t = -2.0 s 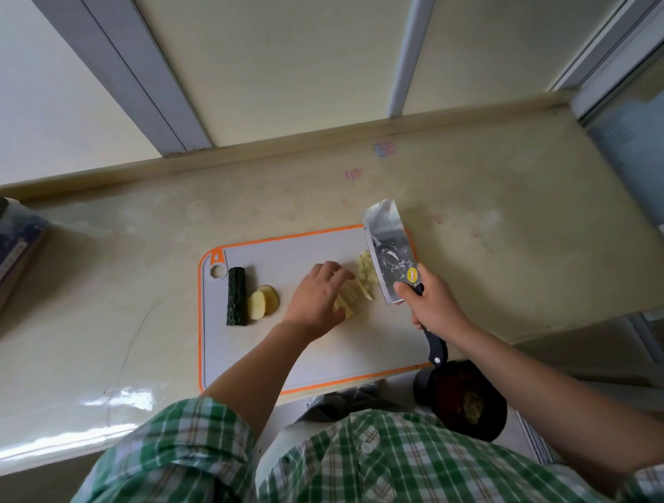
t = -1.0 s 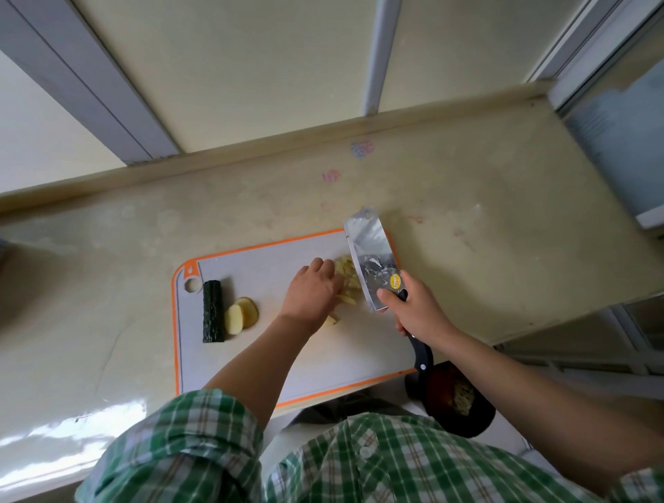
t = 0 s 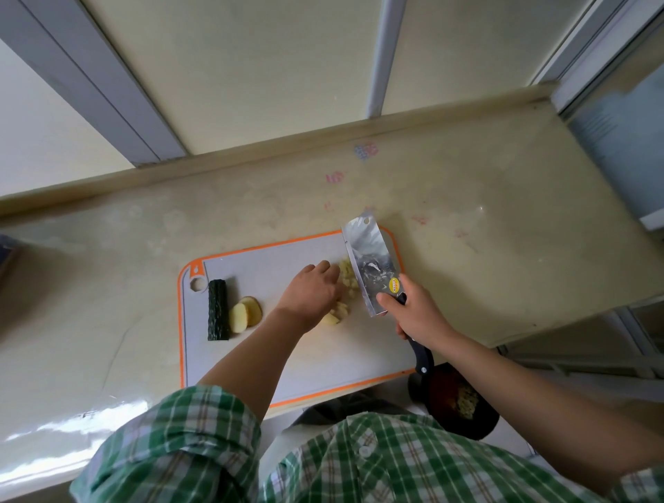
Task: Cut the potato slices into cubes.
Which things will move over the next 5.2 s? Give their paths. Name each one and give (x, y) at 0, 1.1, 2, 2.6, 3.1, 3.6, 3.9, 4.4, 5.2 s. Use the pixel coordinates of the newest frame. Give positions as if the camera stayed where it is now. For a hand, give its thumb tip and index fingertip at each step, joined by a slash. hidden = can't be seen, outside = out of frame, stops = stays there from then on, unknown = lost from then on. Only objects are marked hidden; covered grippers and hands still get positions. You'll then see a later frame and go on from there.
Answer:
cleaver with black handle: (381, 277) (346, 293) (333, 297) (327, 292) (322, 295) (325, 289) (321, 298) (322, 291) (316, 299)
bunch of potato strips: (335, 312) (312, 307) (317, 308) (317, 306) (315, 307) (314, 306) (313, 309) stops
left hand: (332, 293)/(337, 290) (310, 309)/(302, 297) (316, 307)/(309, 301) (314, 307)/(310, 302) (314, 304)/(309, 305) (311, 304)/(306, 296) (308, 304)/(306, 304) (312, 305)/(306, 298) (307, 306)/(304, 304)
right hand: (381, 293)/(385, 295) (359, 309)/(368, 308) (348, 314)/(350, 307) (343, 309)/(342, 302) (338, 313)/(339, 310) (340, 307)/(342, 301) (338, 317)/(338, 311) (333, 308)/(336, 307) (332, 318)/(335, 314)

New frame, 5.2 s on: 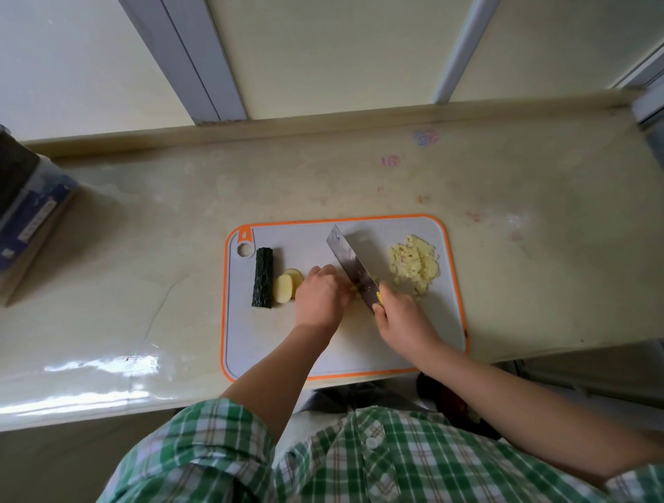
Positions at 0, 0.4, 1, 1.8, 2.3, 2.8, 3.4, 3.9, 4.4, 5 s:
cleaver with black handle: (362, 281) (362, 283) (361, 278) (352, 280) (351, 283) (370, 270) (404, 272) (398, 272) (334, 282) (333, 304)
pile of diced potato: (413, 262) (413, 262) (413, 262) (413, 262) (413, 262) (413, 262) (429, 262) (426, 269) stops
left hand: (351, 287)/(347, 284) (346, 286)/(340, 283) (346, 288)/(342, 282) (337, 286)/(336, 288) (335, 285)/(334, 287) (328, 278)/(327, 277) (329, 282)/(332, 277) (353, 271)/(349, 279) (330, 280)/(340, 294) (312, 284)/(319, 296)
right hand: (377, 302)/(380, 299) (376, 303)/(378, 298) (374, 296)/(378, 292) (366, 300)/(369, 292) (366, 303)/(367, 295) (379, 289)/(383, 286) (415, 289)/(419, 284) (409, 292)/(414, 287) (357, 321)/(359, 306) (346, 289)/(353, 291)

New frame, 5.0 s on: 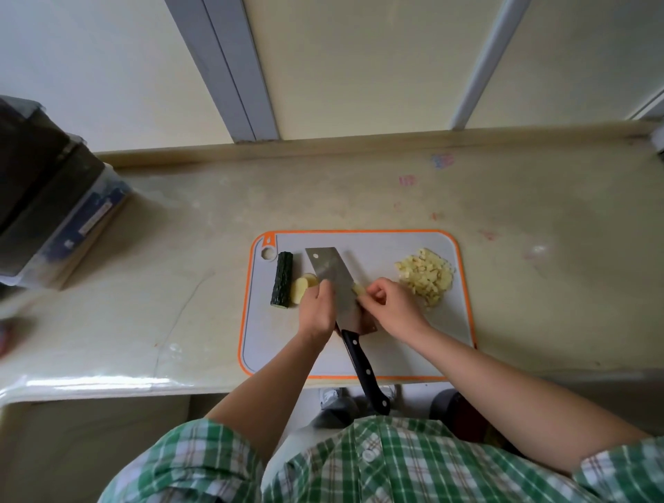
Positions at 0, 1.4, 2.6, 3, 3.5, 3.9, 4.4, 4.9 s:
cleaver with black handle: (345, 306) (450, 262) (431, 267) (409, 287) (400, 285) (399, 285) (390, 283) (392, 284)
left hand: (327, 286)/(333, 297) (374, 305)/(380, 286) (381, 292)/(376, 275) (377, 302)/(372, 288) (362, 288)/(361, 289) (371, 282)/(370, 282) (378, 303)/(374, 285) (372, 302)/(367, 287)
right hand: (358, 293)/(365, 296) (460, 295)/(461, 294) (448, 300)/(446, 300) (429, 314)/(425, 312) (412, 305)/(420, 311) (411, 310)/(420, 314) (397, 314)/(402, 310) (404, 307)/(406, 303)

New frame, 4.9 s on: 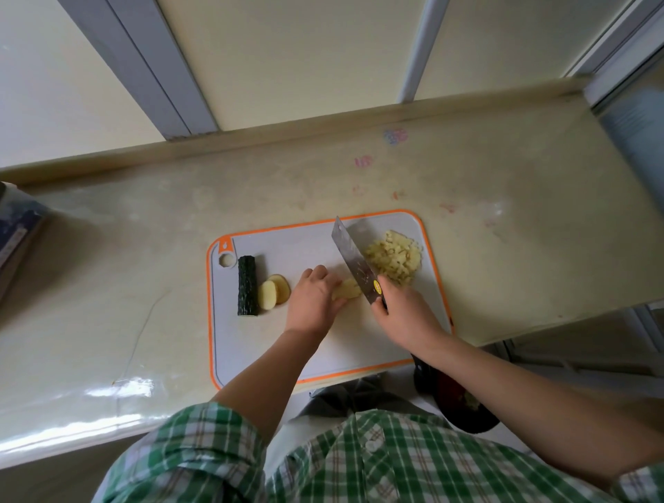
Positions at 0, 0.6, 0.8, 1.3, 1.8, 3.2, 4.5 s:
cleaver with black handle: (363, 274) (359, 276) (362, 270) (356, 279) (357, 274) (349, 281) (347, 283)
right hand: (379, 295)/(379, 291) (372, 300)/(373, 282) (374, 294)/(377, 291) (368, 306)/(368, 285) (371, 297)/(372, 292) (362, 305)/(362, 292) (362, 304)/(361, 296)

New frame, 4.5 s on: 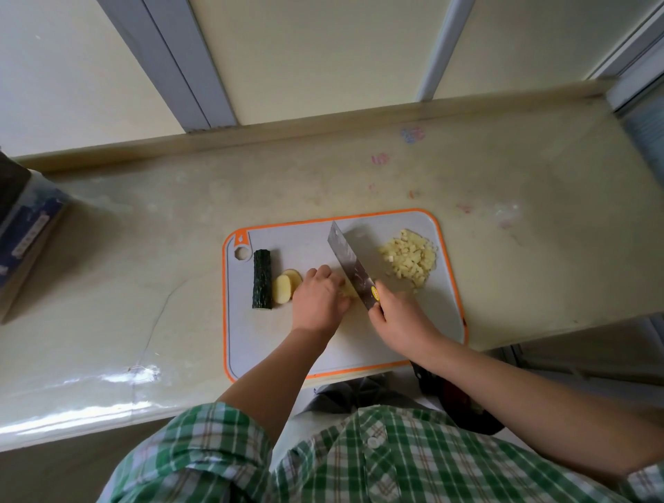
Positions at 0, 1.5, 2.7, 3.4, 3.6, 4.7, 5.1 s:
cleaver with black handle: (361, 280) (354, 280) (347, 281) (368, 270) (348, 286) (372, 272) (373, 272)
left hand: (348, 293)/(340, 281) (344, 292)/(336, 283) (332, 290)/(329, 284) (336, 287)/(332, 288) (320, 282)/(318, 282) (357, 262)/(377, 276) (355, 259)/(367, 270)
right hand: (376, 301)/(375, 294) (369, 301)/(369, 292) (364, 305)/(362, 301) (380, 289)/(381, 289) (361, 305)/(363, 306) (389, 280)/(382, 249) (393, 259)/(388, 234)

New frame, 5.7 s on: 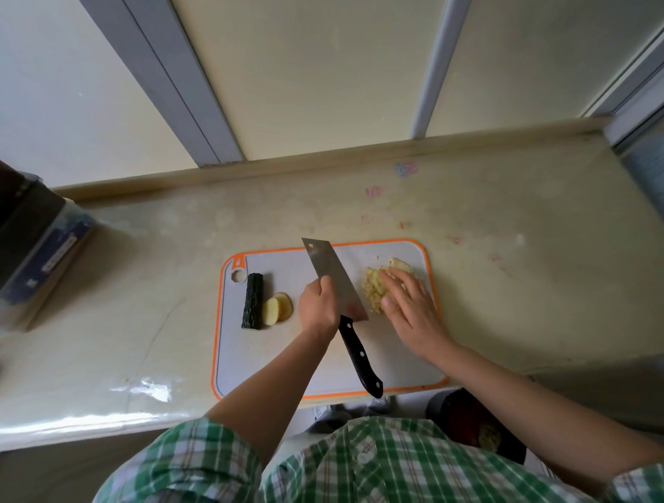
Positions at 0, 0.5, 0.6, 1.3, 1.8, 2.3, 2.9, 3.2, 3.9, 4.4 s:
cleaver with black handle: (342, 297) (350, 291) (347, 293) (349, 294) (335, 302) (315, 305) (364, 301) (359, 307) (365, 317) (362, 311)
stack of round potato slices: (273, 310) (273, 310) (275, 307) (289, 285) (300, 299) (285, 303) (335, 312) (332, 319) (344, 316) (348, 320)
left hand: (324, 282)/(331, 295) (321, 286)/(320, 292) (293, 303)/(287, 283) (294, 278)/(291, 280) (300, 292)/(295, 297) (283, 297)/(279, 298) (336, 316)/(330, 297) (331, 338)/(332, 303) (344, 319)/(331, 312) (342, 315)/(333, 316)
right hand: (384, 294)/(382, 268) (362, 315)/(353, 300) (359, 313)/(357, 313) (358, 312)/(365, 322) (356, 320)/(362, 330) (338, 318)/(340, 327) (381, 318)/(386, 329) (376, 328)/(383, 334) (377, 339)/(384, 342) (373, 331)/(380, 332)

